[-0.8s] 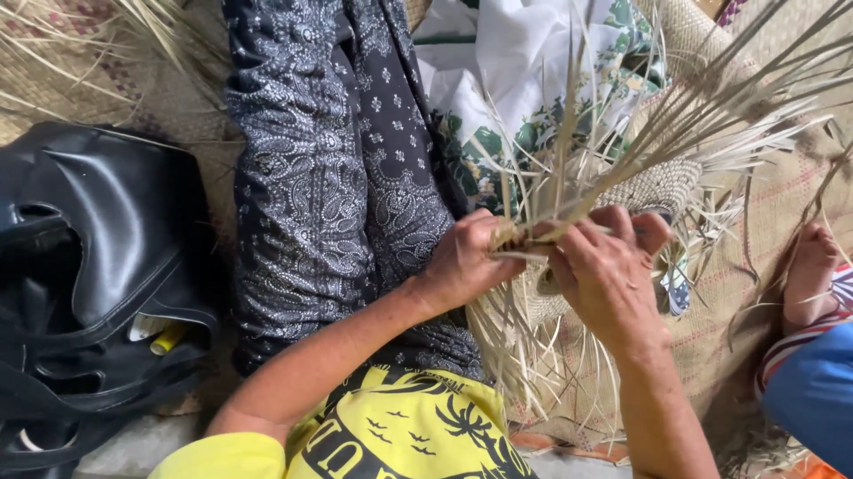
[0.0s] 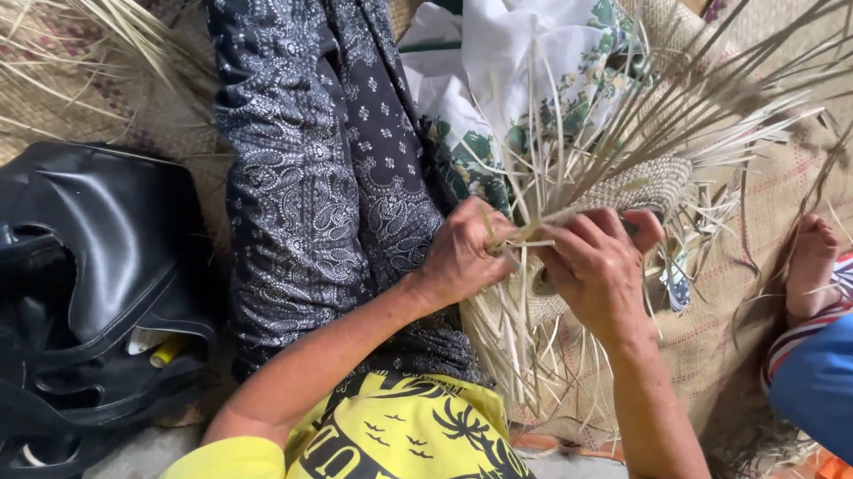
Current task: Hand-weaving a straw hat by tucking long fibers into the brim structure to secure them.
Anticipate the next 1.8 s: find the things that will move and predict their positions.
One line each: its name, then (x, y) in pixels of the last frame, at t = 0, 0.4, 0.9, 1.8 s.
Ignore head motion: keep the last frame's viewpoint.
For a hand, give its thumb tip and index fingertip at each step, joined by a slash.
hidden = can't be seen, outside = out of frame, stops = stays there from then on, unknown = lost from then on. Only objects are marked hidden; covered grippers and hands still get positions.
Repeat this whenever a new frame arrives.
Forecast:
long pale straw fiber: (533, 243) (621, 317) (601, 297) hidden
left hand: (522, 252)/(513, 248) (528, 256)/(519, 241) (531, 245)/(519, 242) (522, 225)/(523, 211)
right hand: (535, 248)/(534, 232) (546, 227)/(547, 232) (537, 231)/(541, 228) (521, 286)/(491, 284)

